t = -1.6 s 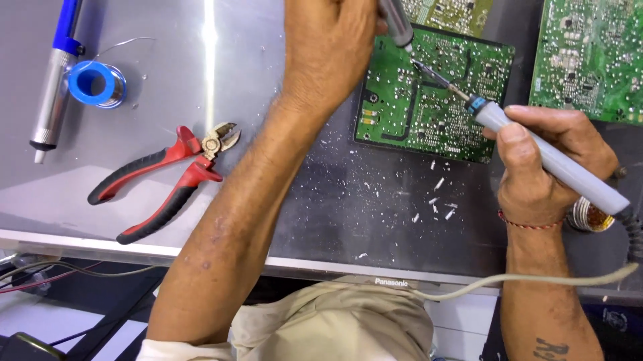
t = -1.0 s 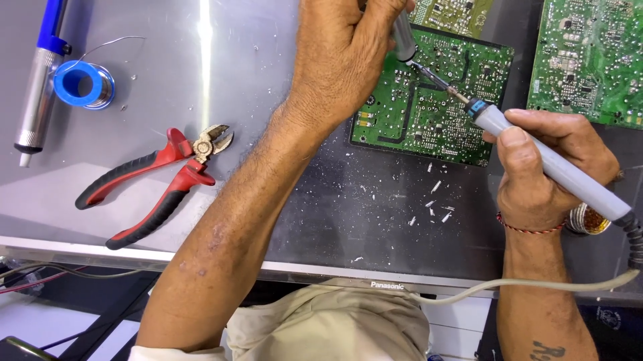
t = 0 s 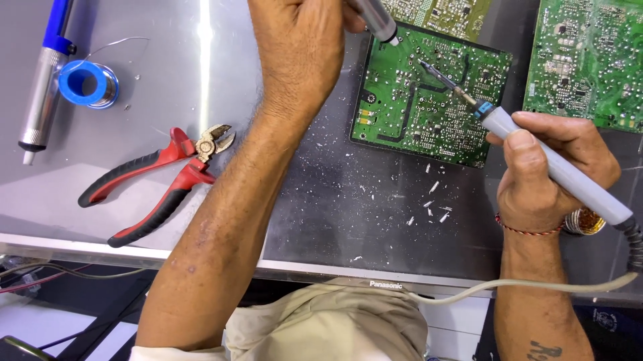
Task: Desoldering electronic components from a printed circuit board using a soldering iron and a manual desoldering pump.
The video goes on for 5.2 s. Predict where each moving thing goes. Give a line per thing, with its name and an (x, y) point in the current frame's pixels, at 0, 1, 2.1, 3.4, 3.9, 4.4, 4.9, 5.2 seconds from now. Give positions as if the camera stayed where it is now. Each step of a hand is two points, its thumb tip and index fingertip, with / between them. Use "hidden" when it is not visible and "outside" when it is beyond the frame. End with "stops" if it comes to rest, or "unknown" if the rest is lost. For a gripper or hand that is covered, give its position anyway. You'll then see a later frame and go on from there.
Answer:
grey soldering iron: (525, 143) (546, 117) (535, 128) (533, 123) (504, 141) (494, 139) stops
blue and silver desoldering pump: (370, 8) (332, 12) (277, 91) (329, 2) (312, 16) (315, 18) (310, 12) (310, 11)
dark green circuit board with black border: (432, 93) (432, 93) (397, 117) (396, 109) stops
left hand: outside/(360, 2) outside (329, 75)/(298, 69) outside outside outside outside outside
right hand: (521, 133)/(522, 115) (561, 119)/(555, 105) (528, 119)/(520, 102) (510, 105)/(507, 97) (496, 127)/(498, 115) (483, 125)/(485, 115) (486, 123)/(488, 114) (480, 128)/(487, 119)

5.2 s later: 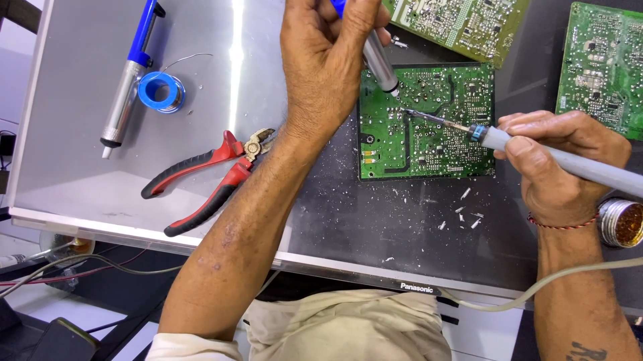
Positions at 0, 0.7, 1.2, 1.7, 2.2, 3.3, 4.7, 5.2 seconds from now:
blue and silver desoldering pump: (364, 32) (319, 56) (316, 53) (365, 35) (385, 50) (364, 42) hidden (306, 59)
left hand: outside outside/(326, 23) outside/(306, 3) outside (397, 19)/outside outside/(368, 13) unknown

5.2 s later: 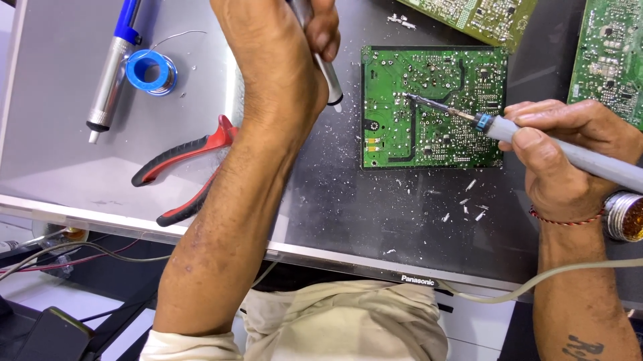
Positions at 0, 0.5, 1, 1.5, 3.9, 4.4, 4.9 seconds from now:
blue and silver desoldering pump: (310, 35) (351, 35) (394, 35) (400, 44) (303, 38) (363, 23) (379, 36)

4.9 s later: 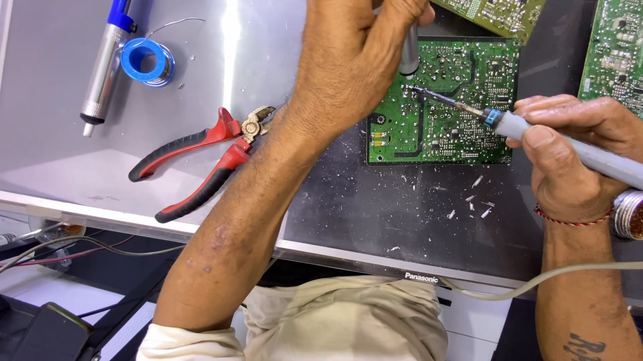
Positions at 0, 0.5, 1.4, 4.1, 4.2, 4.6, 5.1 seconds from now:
blue and silver desoldering pump: (391, 24) (408, 38) (372, 10) (394, 28) (394, 31) (397, 40) (397, 44)

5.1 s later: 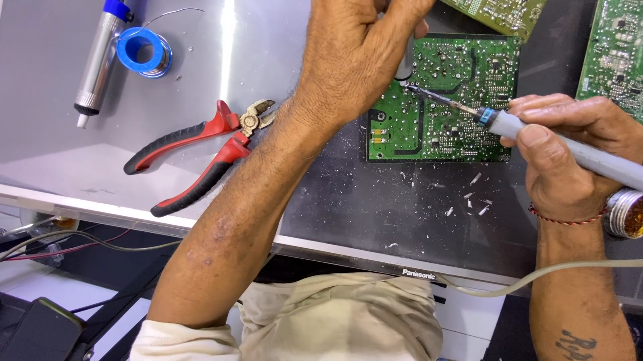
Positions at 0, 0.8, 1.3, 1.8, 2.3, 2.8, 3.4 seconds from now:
blue and silver desoldering pump: (402, 36) (406, 30) (372, 11) (388, 21) (397, 28) stops
left hand: outside/(420, 30) outside outside outside/(411, 11) outside/(413, 8) outside/(415, 7) outside/(412, 2)
right hand: (529, 127)/(539, 122) (532, 126)/(542, 121) (538, 126)/(544, 118) (547, 132)/(553, 122) (537, 131)/(544, 124) stops

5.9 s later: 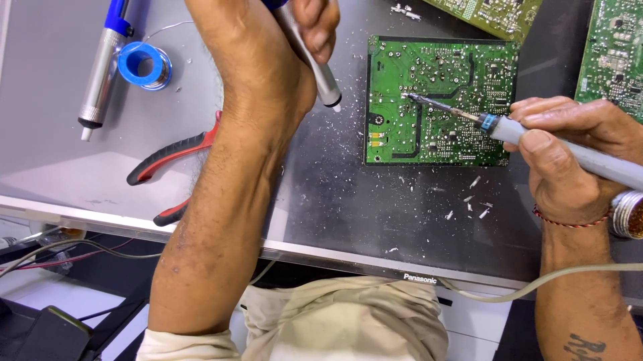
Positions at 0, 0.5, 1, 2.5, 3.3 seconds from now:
blue and silver desoldering pump: (299, 40) hidden hidden (385, 38) (392, 44)

